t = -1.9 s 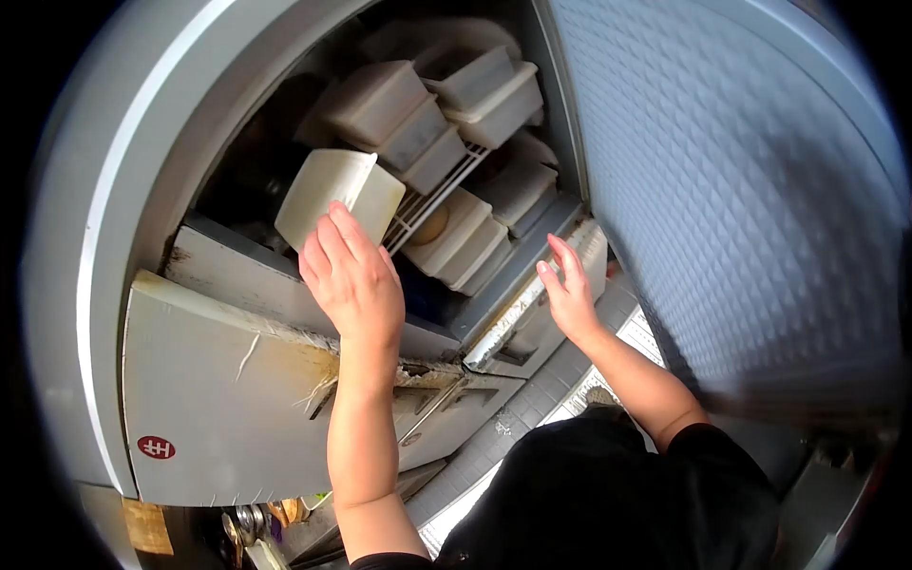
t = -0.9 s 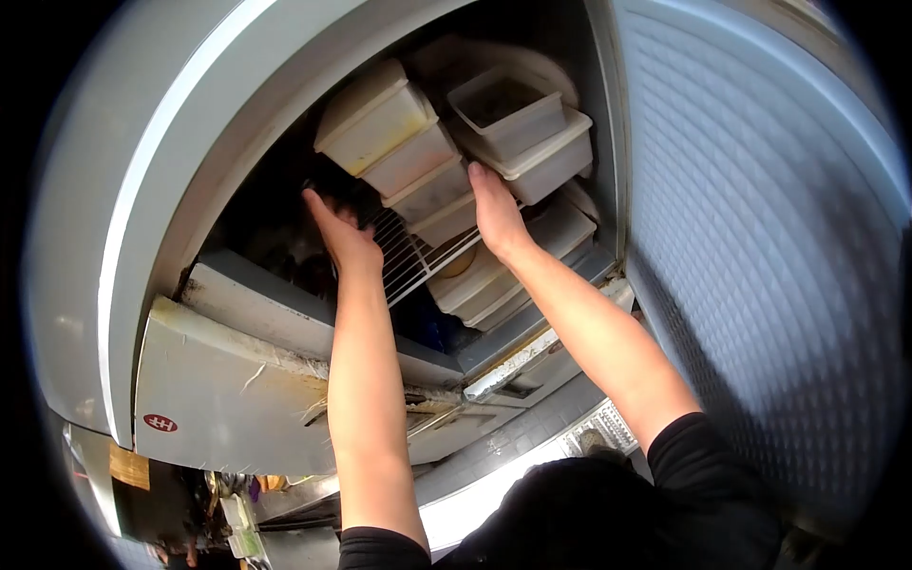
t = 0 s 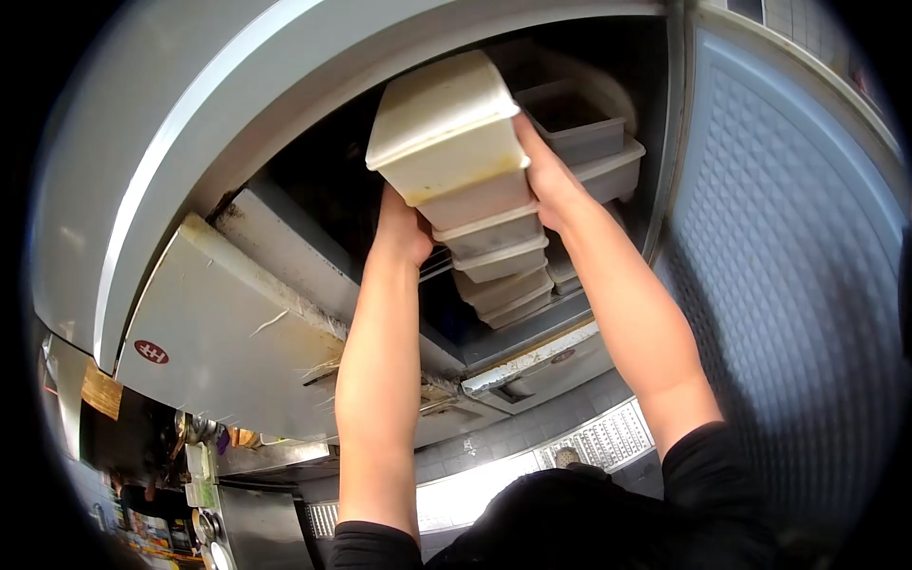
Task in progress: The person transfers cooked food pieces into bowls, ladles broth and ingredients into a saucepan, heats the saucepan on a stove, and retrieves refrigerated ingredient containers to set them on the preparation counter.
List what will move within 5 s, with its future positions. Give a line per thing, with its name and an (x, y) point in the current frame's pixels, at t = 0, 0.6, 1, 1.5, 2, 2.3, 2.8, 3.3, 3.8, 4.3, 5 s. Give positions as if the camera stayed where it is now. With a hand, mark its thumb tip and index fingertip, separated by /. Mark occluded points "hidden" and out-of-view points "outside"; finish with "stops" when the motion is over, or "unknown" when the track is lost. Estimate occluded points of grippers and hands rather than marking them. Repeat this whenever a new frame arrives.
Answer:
white container of yellow food: (453, 154) (444, 439) outside outside stops
white container of pink meat: (475, 201) (415, 422) outside outside stops
white container of dark food: (492, 235) (419, 399) outside outside stops
white container of beige food: (503, 262) (429, 406) (414, 565) outside outside stops
round clear tub of cream-colored paste: (485, 254) (485, 254) (485, 254) (485, 254) (485, 254) (485, 254) (491, 248) (472, 380) (377, 540) outside outside
refrigerator door with blue lining: (791, 278) (791, 278) (791, 278) (791, 278) (791, 278) (791, 278) (791, 278) (798, 313) (396, 518) outside hidden
white rectangular lid: (439, 107) (453, 426) outside outside stops
left hand: (406, 154)/(431, 153) (394, 461)/(422, 423) outside outside outside (429, 486)/(425, 476) (486, 253)/(472, 240) (469, 417)/(457, 415) (389, 566)/(377, 565) outside outside
right hand: (520, 105)/(483, 132) (520, 412)/(522, 380) (368, 564)/(368, 550) outside outside/(369, 565) (492, 488)/(500, 467) (722, 513)/(714, 506) (706, 491)/(702, 478) (512, 489)/(515, 475) (406, 505)/(403, 489) outside

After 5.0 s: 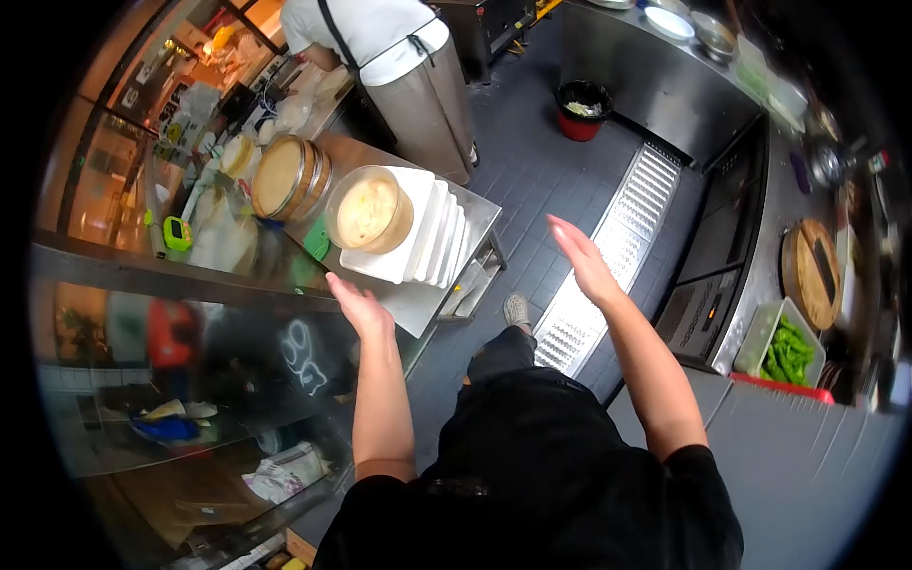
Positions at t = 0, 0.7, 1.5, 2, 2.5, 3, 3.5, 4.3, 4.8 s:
white container of yellow food: (399, 228) (413, 225) (396, 251) (404, 255) (457, 178) (551, 90) (555, 43) outside outside
round clear tub of cream-colored paste: (369, 209) (399, 227) (366, 257) (375, 265) (424, 179) (519, 78) (544, 32) outside outside
white rectangular lid: (388, 225) (405, 226) (387, 247) (396, 253) (450, 177) (546, 86) (550, 37) outside outside
left hand: (328, 277)/(332, 275) (368, 259)/(383, 240) (421, 304)/(412, 299) (415, 305)/(403, 300) (446, 229)/(439, 226) (499, 119)/(510, 121) (514, 29)/(524, 34) outside outside
right hand: (557, 234)/(553, 220) (407, 164)/(413, 184) (410, 154)/(404, 185) (403, 158)/(396, 191) (477, 100)/(458, 129) (577, 34)/(553, 54) (572, 22)/(558, 36) outside outside

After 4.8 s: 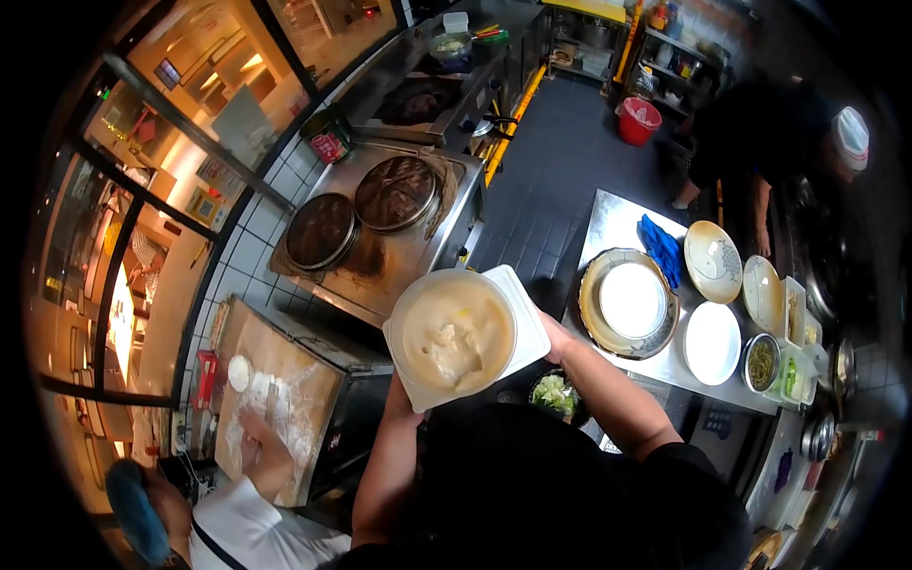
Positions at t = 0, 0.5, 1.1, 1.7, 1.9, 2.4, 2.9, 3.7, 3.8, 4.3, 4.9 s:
white container of yellow food: (477, 338) (460, 195) (521, 107) (572, 46) (575, 29) (563, 6) outside outside stops
round clear tub of cream-colored paste: (453, 332) (446, 136) (524, 57) (575, 10) outside outside outside outside stops
green cloth: (494, 37) (494, 37) (494, 37) (494, 37) (494, 37) (494, 37) (494, 37) (494, 37) (494, 37) (500, 31) outside
white rectangular lid: (467, 338) (460, 192) (524, 105) (574, 45) (576, 27) (564, 5) outside outside stops
left hand: (422, 365)/(426, 334) (416, 170)/(434, 171) (491, 95)/(500, 100) (553, 35)/(557, 42) (557, 16)/(562, 29) (543, 4)/(550, 9) outside outside/(496, 1) outside/(494, 5) (503, 21)/(495, 22) outside
right hand: (519, 289)/(488, 301) (505, 176)/(484, 185) (553, 104)/(541, 107) (592, 46)/(584, 50) (591, 28)/(586, 31) (576, 0)/(570, 5) outside/(541, 1) outside outside outside outside

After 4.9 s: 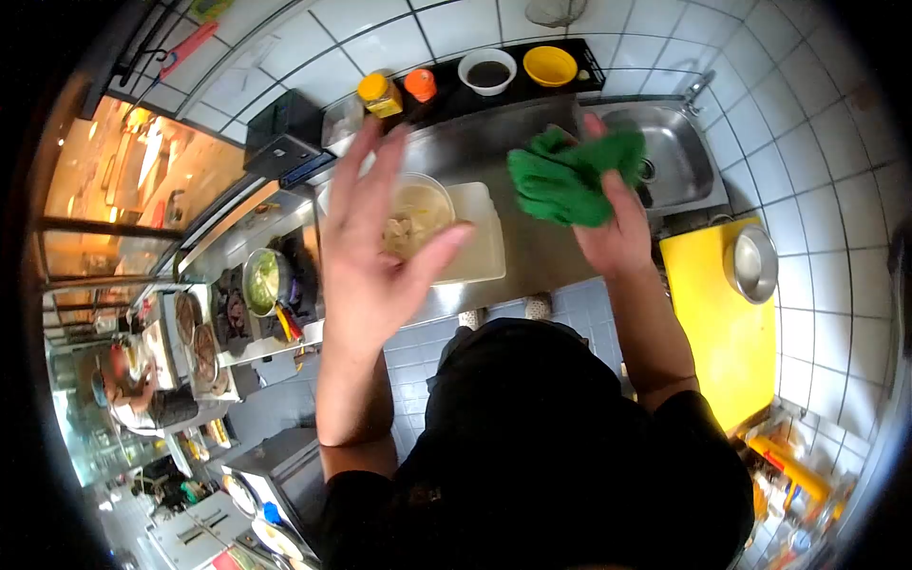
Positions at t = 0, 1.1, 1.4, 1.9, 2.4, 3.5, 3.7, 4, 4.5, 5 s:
white container of yellow food: (445, 238) (442, 241) (450, 239) (444, 240) (453, 259) (500, 161) (520, 145) (514, 150) (439, 150) (433, 152)
round clear tub of cream-colored paste: (413, 219) (313, 276) (352, 283) stops
green cloth: (573, 175) (553, 210) stops
white rectangular lid: (445, 235) (443, 237) (452, 236) (445, 236) (425, 223) hidden hidden hidden hidden hidden
left hand: (441, 229)/(389, 143) (331, 307)/(318, 304) (357, 311)/(334, 295) (354, 289)/(358, 263) (344, 280)/(346, 252) unknown
right hand: (611, 174)/(587, 129) (475, 239)/(481, 216) (476, 239)/(484, 217) (466, 240)/(474, 214) (494, 232)/(496, 225) (561, 175)/(569, 179) (576, 158)/(581, 161) (555, 143)/(563, 148) (464, 137)/(475, 131) (524, 193)/(535, 182)

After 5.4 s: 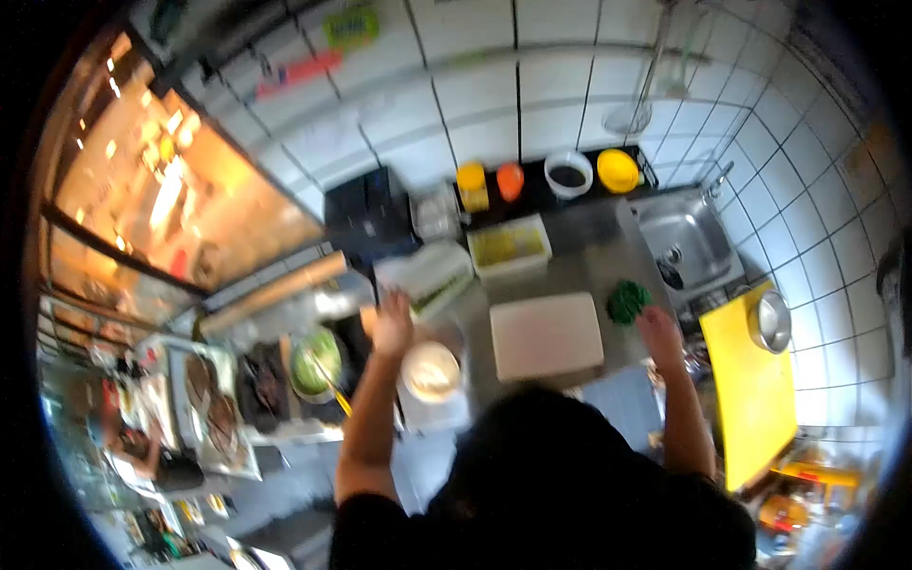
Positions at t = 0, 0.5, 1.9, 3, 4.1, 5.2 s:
white container of pink meat: (546, 339) (546, 339) (543, 338) (588, 230) (579, 226) (579, 226)
white container of dark food: hidden hidden hidden (548, 339) (548, 339) (630, 295)
white rectangular lid: (546, 336) (546, 336) (527, 234) hidden hidden hidden
right hand: (641, 320)/(647, 313) (637, 334)/(644, 320) (593, 341)/(600, 337) (621, 230)/(631, 228) (587, 333)/(592, 330) (666, 300)/(665, 300)

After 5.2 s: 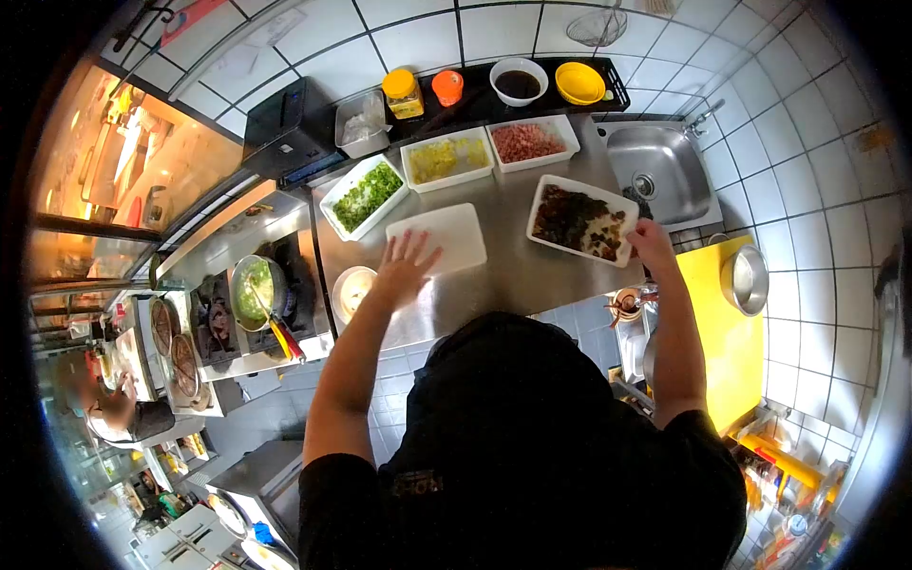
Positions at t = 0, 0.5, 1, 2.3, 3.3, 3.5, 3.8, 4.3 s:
white container of dark food: (581, 221) (507, 197) (498, 196) stops
white container of beige food: (436, 244) (410, 227) stops
green cloth: (583, 229) (583, 229) (583, 229) (595, 256) (734, 344) stops
white rectangular lid: (436, 239) (409, 223) (413, 219) hidden hidden hidden hidden hidden
left hand: (428, 279)/(440, 246) (379, 261)/(398, 229) (379, 253)/(398, 223) unknown
right hand: (625, 233)/(625, 233) (555, 187)/(562, 185) (537, 211)/(541, 207) (606, 269)/(616, 255) (745, 338)/(768, 357) (671, 318)/(689, 313) (586, 382)/(577, 379) (513, 505)/(511, 506)

